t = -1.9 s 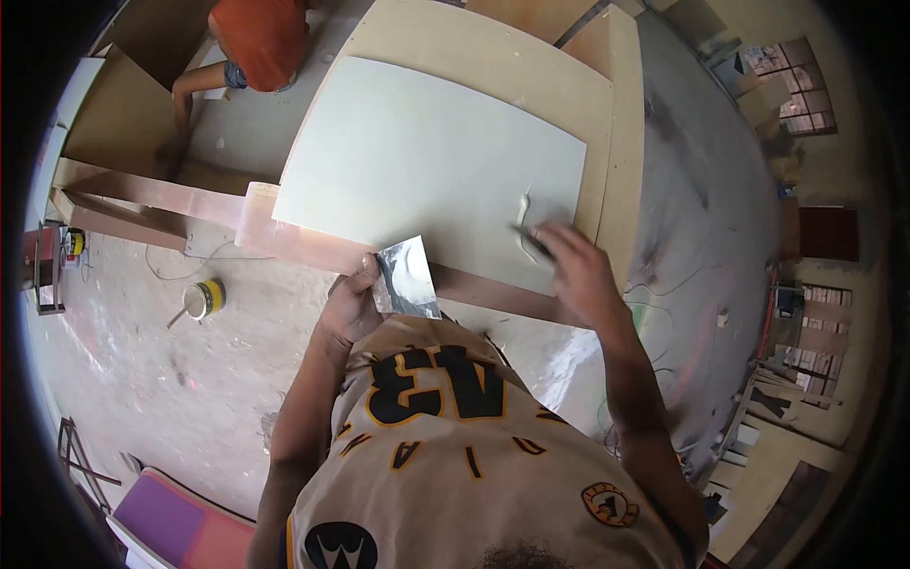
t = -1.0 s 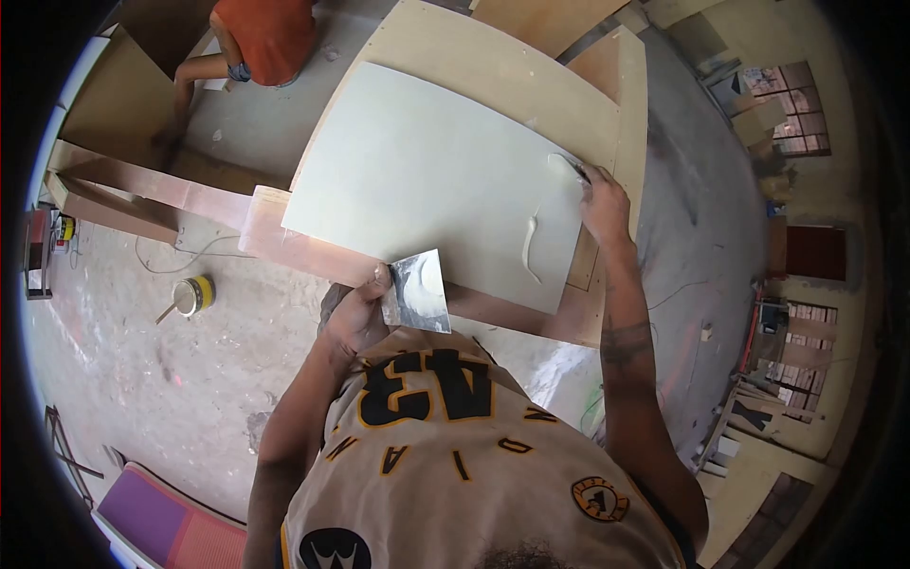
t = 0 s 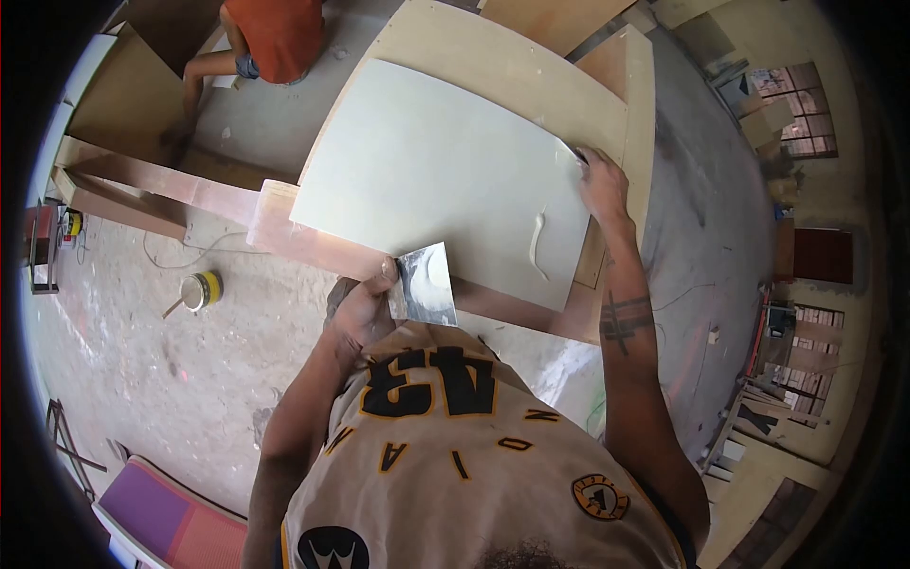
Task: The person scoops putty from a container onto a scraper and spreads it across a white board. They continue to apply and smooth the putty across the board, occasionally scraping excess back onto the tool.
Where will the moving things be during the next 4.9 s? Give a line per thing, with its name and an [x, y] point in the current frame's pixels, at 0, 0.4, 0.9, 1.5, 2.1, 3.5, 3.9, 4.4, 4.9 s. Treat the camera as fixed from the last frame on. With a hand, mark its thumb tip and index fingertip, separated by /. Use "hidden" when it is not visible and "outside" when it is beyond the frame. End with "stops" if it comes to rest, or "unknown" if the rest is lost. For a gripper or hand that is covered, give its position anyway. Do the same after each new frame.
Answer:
shiny metal scraper blade: [425, 284] [424, 284] [426, 285] [428, 291] [514, 294] [461, 296] [520, 331] [481, 282] [491, 322]
dark putty scraper blade: [576, 154] [565, 154] [543, 223] [536, 324] [533, 353] [553, 340] [524, 382] [561, 322] [612, 212]
left hand: [394, 274]/[413, 258] [391, 262]/[420, 255] [390, 261]/[424, 258] [396, 273]/[432, 264] [492, 269]/[518, 279] [440, 260]/[469, 260] [510, 304]/[529, 311] [439, 294]/[461, 257] [462, 357]/[503, 328]
right hand: [588, 170]/[583, 148] [586, 173]/[578, 152] [568, 237]/[553, 219] [562, 330]/[543, 311] [530, 359]/[527, 344] [580, 351]/[561, 327] [521, 401]/[520, 396] [583, 323]/[572, 302] [613, 240]/[616, 217]

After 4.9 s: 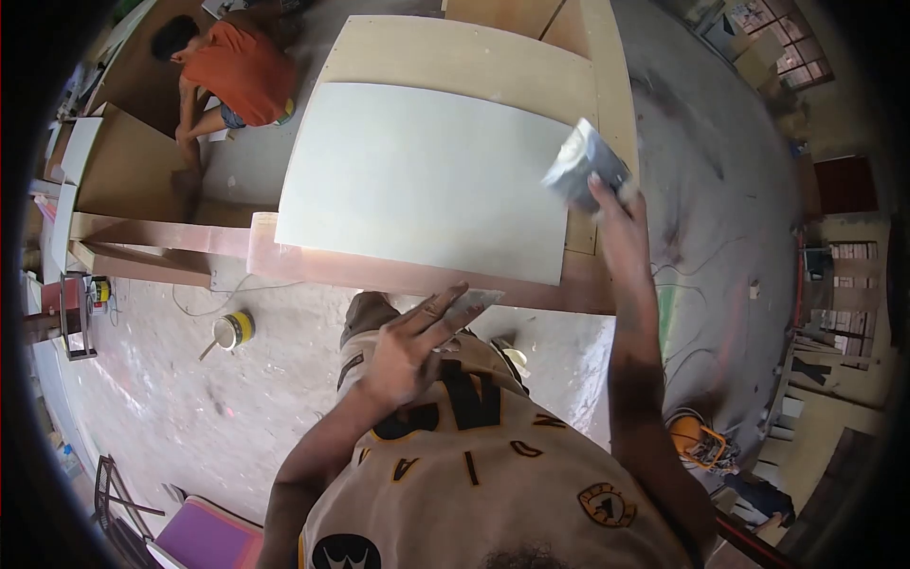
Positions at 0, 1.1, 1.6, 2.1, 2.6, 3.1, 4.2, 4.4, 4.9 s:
shiny metal scraper blade: [466, 302] hidden hidden [464, 312] [473, 302] [479, 306] [415, 302] [412, 306] [422, 308]
dark putty scraper blade: [584, 166] [560, 140] [556, 128] [556, 130] [550, 173] [542, 274] [560, 145] [555, 127] [536, 190]
left hand: [445, 343]/[476, 305] [422, 319]/[437, 287] [417, 316]/[428, 284] [437, 314]/[452, 316] [439, 281]/[461, 275] [443, 275]/[483, 281] [370, 277]/[413, 268] [368, 276]/[404, 268] [388, 281]/[420, 276]
right hand: [592, 195]/[590, 170] [584, 157]/[568, 133] [579, 145]/[564, 122] [577, 145]/[563, 121] [576, 192]/[558, 170] [567, 294]/[552, 264] [580, 168]/[565, 136] [573, 145]/[558, 116] [569, 207]/[539, 184]

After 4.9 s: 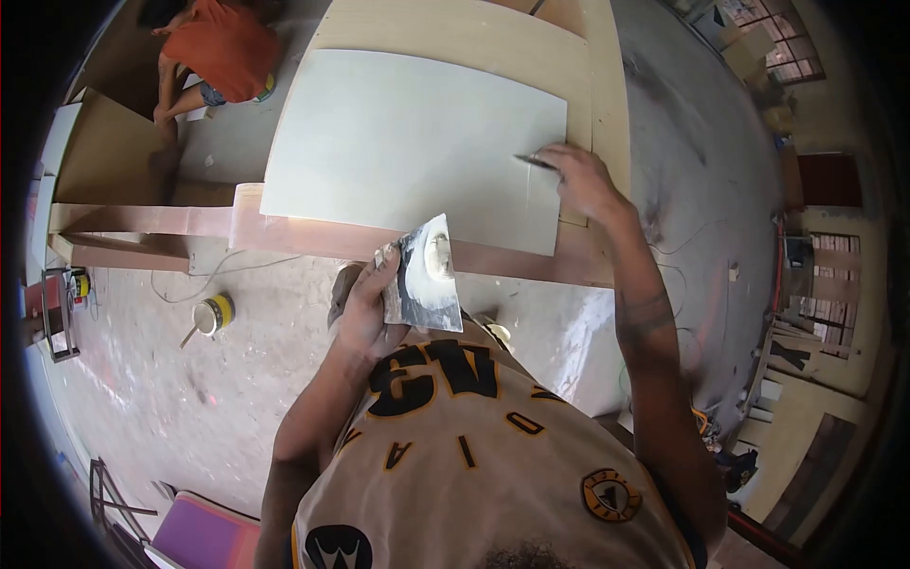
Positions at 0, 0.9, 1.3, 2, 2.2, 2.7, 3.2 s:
shiny metal scraper blade: [427, 277] [483, 283] [427, 277] [419, 296] [423, 289] [473, 303] [456, 331]
dark putty scraper blade: [536, 161] [502, 321] [553, 229] [537, 126] [534, 188] [585, 314] [523, 353]
left hand: [391, 249]/[424, 244] [464, 258]/[490, 255] [398, 242]/[426, 232] [384, 265]/[415, 254] [392, 260]/[422, 249] [458, 272]/[481, 268] [427, 303]/[452, 290]
right hand: [569, 179]/[539, 155] [503, 350]/[492, 334] [562, 261]/[555, 218] [556, 146]/[542, 119] [559, 208]/[540, 176] [581, 336]/[590, 306] [510, 376]/[526, 349]

